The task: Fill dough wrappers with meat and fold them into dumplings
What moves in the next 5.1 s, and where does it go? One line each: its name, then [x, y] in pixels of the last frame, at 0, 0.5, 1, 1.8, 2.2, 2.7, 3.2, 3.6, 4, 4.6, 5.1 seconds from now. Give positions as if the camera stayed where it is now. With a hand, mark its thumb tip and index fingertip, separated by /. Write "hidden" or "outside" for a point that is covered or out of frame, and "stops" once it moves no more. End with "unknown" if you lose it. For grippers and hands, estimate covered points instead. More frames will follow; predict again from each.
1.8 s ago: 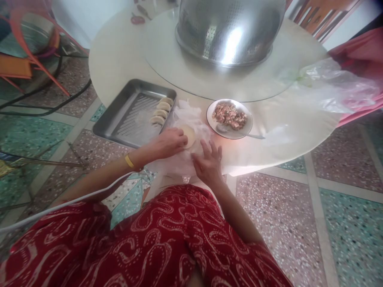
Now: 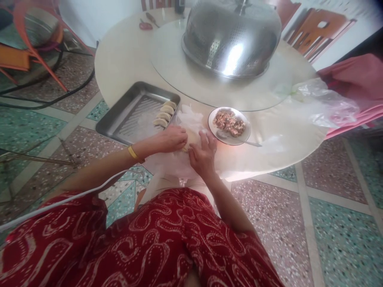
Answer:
round dough wrapper: [191, 140] [187, 140] [187, 134] hidden hidden [215, 175] [207, 162] [206, 160] [205, 158] [211, 160] [208, 160]
metal spoon: [237, 140] [237, 140] [237, 140] [237, 140] [237, 140] [237, 140] [237, 140] [237, 140] [237, 140] [237, 133] [235, 129]
left hand: [184, 142]/[181, 145] [184, 141]/[180, 141] [184, 128]/[180, 130] [178, 121]/[201, 127] [174, 126]/[207, 126] [203, 146]/[229, 163] [193, 140]/[216, 144] [191, 137]/[217, 142] [193, 138]/[217, 141] [208, 143]/[223, 148] [205, 145]/[219, 149]
right hand: [190, 149]/[189, 148] [190, 141]/[190, 143] [189, 130]/[189, 131] [194, 111]/[194, 115] [195, 157]/[193, 155] [212, 160]/[211, 159] [214, 160]/[210, 157] [211, 174]/[208, 174] [211, 174]/[208, 172] [254, 136]/[252, 137] [253, 131]/[247, 133]

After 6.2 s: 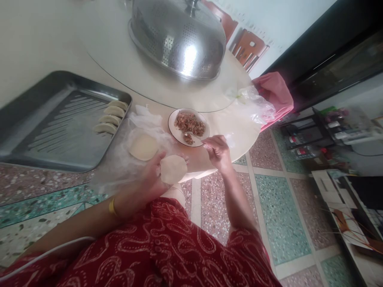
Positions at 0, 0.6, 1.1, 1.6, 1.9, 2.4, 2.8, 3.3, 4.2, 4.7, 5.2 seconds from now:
round dough wrapper: [174, 169] [174, 169] [174, 170] [174, 169] [179, 164] [179, 158] [176, 162] [179, 166] [176, 163] [177, 161] [179, 166]
metal spoon: [198, 140] [199, 137] [199, 138] [202, 145] [204, 141] [199, 152] [208, 166] [208, 175] [210, 182] [190, 190] [195, 185]
left hand: [168, 154]/[183, 155] [169, 152]/[184, 155] [168, 153]/[183, 156] [169, 153]/[183, 156] [173, 150]/[187, 152] [171, 144]/[184, 145] [168, 145]/[186, 146] [173, 148]/[191, 150] [165, 147]/[184, 144] [162, 145]/[183, 142] [167, 147]/[189, 148]
right hand: [204, 144]/[199, 143] [208, 142]/[203, 142] [207, 141]/[202, 141] [208, 152]/[204, 151] [220, 144]/[214, 143] [218, 153]/[213, 155] [237, 180]/[231, 177] [230, 189]/[224, 185] [229, 200]/[228, 198] [207, 211]/[202, 213] [213, 207]/[203, 207]

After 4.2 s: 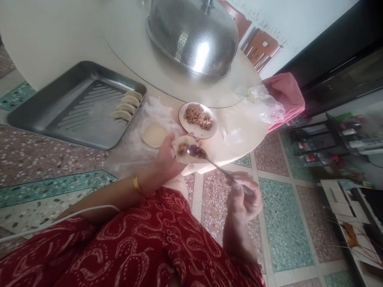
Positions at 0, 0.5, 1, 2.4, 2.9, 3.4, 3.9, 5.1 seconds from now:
metal spoon: [217, 166] [199, 170] [204, 164] [202, 161] [217, 156] [206, 128] [205, 132] [217, 153]
right hand: [234, 184]/[233, 180] [212, 192]/[208, 190] [218, 187]/[210, 184] [219, 179]/[213, 175] [229, 172]/[228, 167] [209, 133]/[207, 128] [217, 140]/[215, 137] [240, 168]/[239, 162]

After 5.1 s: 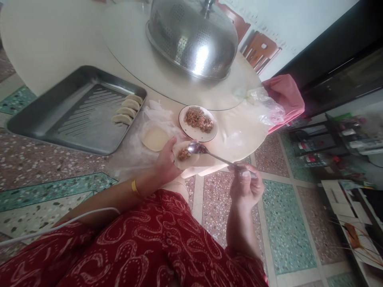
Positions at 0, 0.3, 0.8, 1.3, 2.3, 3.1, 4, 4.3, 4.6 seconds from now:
round dough wrapper: [185, 155] [185, 157] [186, 158] [193, 176] [194, 173] [198, 162] [202, 173] [200, 167] [200, 166]
metal spoon: [218, 158] [213, 162] [224, 144] [203, 134] stops
left hand: [177, 139]/[196, 140] [177, 141]/[195, 141] [178, 141]/[197, 144] [194, 154]/[210, 162] [188, 157]/[202, 160] [190, 146]/[205, 149] [194, 151]/[214, 161] [190, 145]/[212, 155] [189, 144]/[210, 153]
right hand: [242, 172]/[241, 167] [233, 168]/[232, 163] [239, 157]/[239, 154] [225, 161]/[220, 157] [246, 158]/[240, 155] [261, 140]/[248, 135] [232, 171]/[213, 153] [233, 175]/[212, 157] [252, 147]/[239, 138]

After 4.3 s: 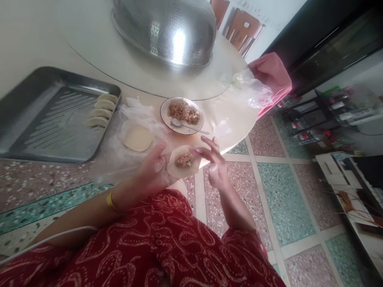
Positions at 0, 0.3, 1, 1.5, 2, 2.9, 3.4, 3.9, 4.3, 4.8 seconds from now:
round dough wrapper: [184, 162] [184, 160] [185, 155] [179, 151] [179, 149] [180, 150] [189, 153] [188, 151] [180, 148] [180, 149]
left hand: [170, 140]/[195, 147] [170, 139]/[194, 145] [170, 134]/[195, 141] [162, 130]/[190, 137] [160, 128]/[186, 131] [168, 134]/[188, 146] [174, 134]/[197, 134] [172, 132]/[197, 135] [165, 131]/[182, 141] [164, 130]/[185, 138]
right hand: [217, 165]/[196, 150] [237, 132]/[225, 126] [232, 160]/[218, 142] [212, 178]/[204, 158] [196, 193]/[187, 169] [170, 183]/[166, 156] [235, 123]/[226, 121] [219, 148]/[210, 126] [172, 175]/[169, 150] [173, 185]/[164, 163]

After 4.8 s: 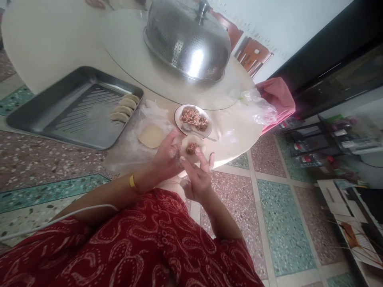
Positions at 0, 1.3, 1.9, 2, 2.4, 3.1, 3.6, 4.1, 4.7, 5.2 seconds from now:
round dough wrapper: [191, 148] [194, 159] [194, 168] [194, 170] [193, 174] [194, 177] [191, 171] [190, 170] [184, 166] [180, 166]
left hand: [179, 130]/[198, 139] [180, 135]/[207, 144] [186, 143]/[211, 155] [186, 144]/[212, 157] [195, 157]/[207, 169] [199, 169]/[204, 178] [194, 164]/[201, 162] [190, 163]/[196, 155] [180, 166]/[177, 167] [179, 162]/[177, 166]
right hand: [181, 180]/[177, 158] [203, 165]/[208, 160] [194, 178]/[191, 179] [193, 182]/[189, 182] [191, 183]/[191, 190] [194, 177]/[194, 177] [191, 169]/[192, 157] [191, 168]/[186, 164] [189, 165]/[187, 163] [181, 168]/[179, 167]

